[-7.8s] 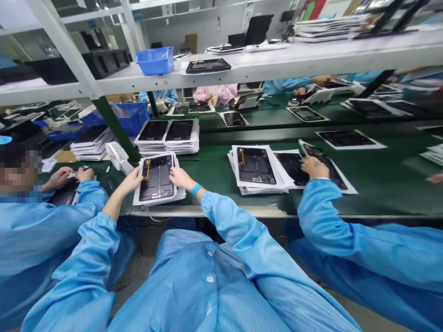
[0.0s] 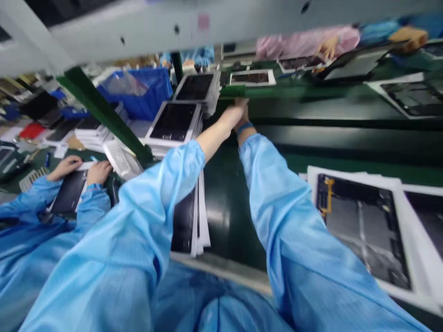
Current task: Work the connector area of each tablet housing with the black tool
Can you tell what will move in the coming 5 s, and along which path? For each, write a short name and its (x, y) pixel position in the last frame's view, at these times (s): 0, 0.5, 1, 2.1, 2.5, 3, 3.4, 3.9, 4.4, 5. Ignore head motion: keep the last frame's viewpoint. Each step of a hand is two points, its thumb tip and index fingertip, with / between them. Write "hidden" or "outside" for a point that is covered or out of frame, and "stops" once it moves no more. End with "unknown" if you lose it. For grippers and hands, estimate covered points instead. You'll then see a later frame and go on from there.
black stick tool: hidden (241, 278) outside (322, 289) (298, 270) (288, 266) (293, 274) (290, 274) (285, 278) (277, 275)
black tablet housing on white sheet: (361, 231) (361, 231) (325, 197) (238, 213) (241, 208) (239, 202) stops

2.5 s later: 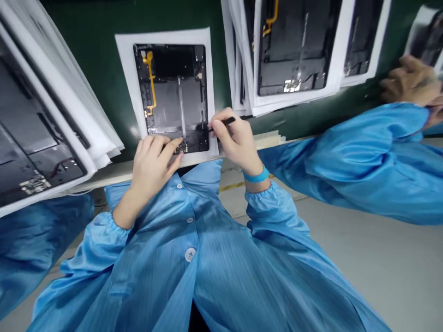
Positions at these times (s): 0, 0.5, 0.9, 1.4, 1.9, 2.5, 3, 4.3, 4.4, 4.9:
black stick tool: (223, 124) (216, 127) (220, 133) (218, 134) (213, 141) (207, 143) (207, 142) (207, 141) (207, 141) (210, 140)
black tablet housing on white sheet: (173, 98) (169, 91) (167, 90) (170, 89) (171, 91) (170, 92) (169, 90) (165, 87) stops
left hand: (179, 152)/(176, 138) (187, 152)/(190, 145) (187, 153)/(191, 146) (188, 154)/(190, 146) (189, 155)/(185, 149) (188, 154)/(185, 149) (186, 155)/(184, 151) (182, 154)/(184, 149) (182, 154)/(184, 149) (181, 154)/(181, 147)
right hand: (217, 120)/(209, 131) (206, 128)/(204, 136) (212, 132)/(206, 138) (209, 134)/(205, 141) (205, 139)/(197, 146) (197, 140)/(192, 147) (202, 139)/(193, 146) (199, 142)/(193, 145) (199, 142)/(193, 145) (203, 137)/(197, 145)

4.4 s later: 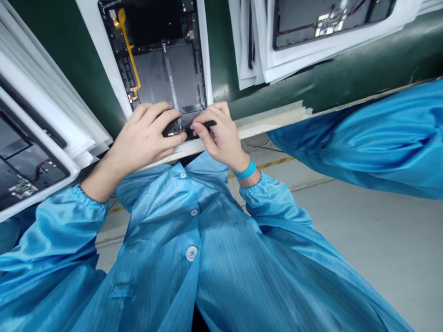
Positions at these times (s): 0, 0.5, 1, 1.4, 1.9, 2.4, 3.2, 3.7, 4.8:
black stick tool: (204, 125) (208, 123) (208, 118) (219, 111) (225, 111) (248, 98) (114, 88) outside (399, 89)
black tablet housing on white sheet: (158, 65) (159, 64) (160, 68) (161, 68) (161, 66) (161, 77) (135, 107) outside (17, 153)
left hand: (179, 143)/(181, 138) (177, 144)/(178, 135) (182, 144)/(180, 134) (186, 148)/(183, 135) (186, 143)/(192, 131) (152, 125)/(141, 93) (49, 96)/(42, 69) outside unknown
right hand: (193, 127)/(190, 131) (197, 121)/(193, 131) (199, 117)/(195, 126) (208, 108)/(202, 119) (217, 108)/(207, 122) (243, 87)/(224, 109) (184, 111)/(199, 118) outside outside/(323, 98)

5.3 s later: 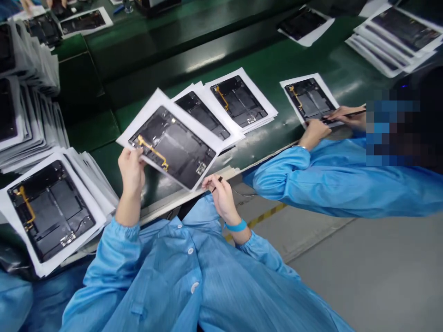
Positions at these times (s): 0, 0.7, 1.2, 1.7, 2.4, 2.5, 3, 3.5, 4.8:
black stick tool: (217, 184) (195, 183) (179, 183) (175, 184) (179, 189) (179, 188) (174, 192) stops
black tablet housing on white sheet: (173, 146) (144, 179) (145, 175) (145, 175) (145, 175) (146, 174) (149, 175) stops
left hand: (141, 143)/(140, 148) (156, 196)/(150, 181) (167, 204)/(163, 195) (163, 204)/(166, 199) (161, 205)/(166, 199) (159, 206)/(167, 200) (162, 205)/(166, 201) (163, 205)/(165, 201) (165, 207)/(163, 201)
right hand: (212, 174)/(209, 184) (183, 188)/(192, 189) (176, 179)/(177, 188) (169, 183)/(173, 190) (171, 191)/(174, 192) (172, 189)/(173, 192) (167, 194)/(168, 196) stops

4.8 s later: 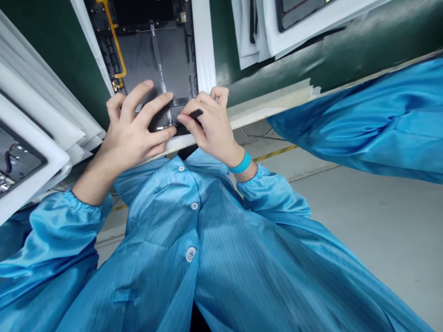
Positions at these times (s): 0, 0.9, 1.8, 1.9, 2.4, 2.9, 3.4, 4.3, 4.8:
black stick tool: (191, 116) (201, 111) (193, 118) (195, 115) (201, 110) (207, 104) (213, 103) (210, 106) (215, 103)
black tablet housing on white sheet: (147, 51) (148, 53) (152, 58) (151, 58) (151, 58) (151, 57) (149, 55) (147, 51) (144, 50)
left hand: (175, 142)/(168, 131) (171, 139)/(174, 131) (173, 136)/(177, 131) (174, 137)/(178, 133) (172, 138)/(180, 129) (173, 139)/(178, 129) (177, 138)/(186, 124) (176, 137)/(186, 122) (183, 135)/(186, 125)
right hand: (178, 116)/(178, 122) (184, 114)/(186, 122) (176, 116)/(180, 126) (177, 115)/(182, 125) (185, 114)/(185, 122) (192, 104)/(191, 115) (201, 102)/(195, 114) (198, 106)/(194, 118) (203, 102)/(195, 113)

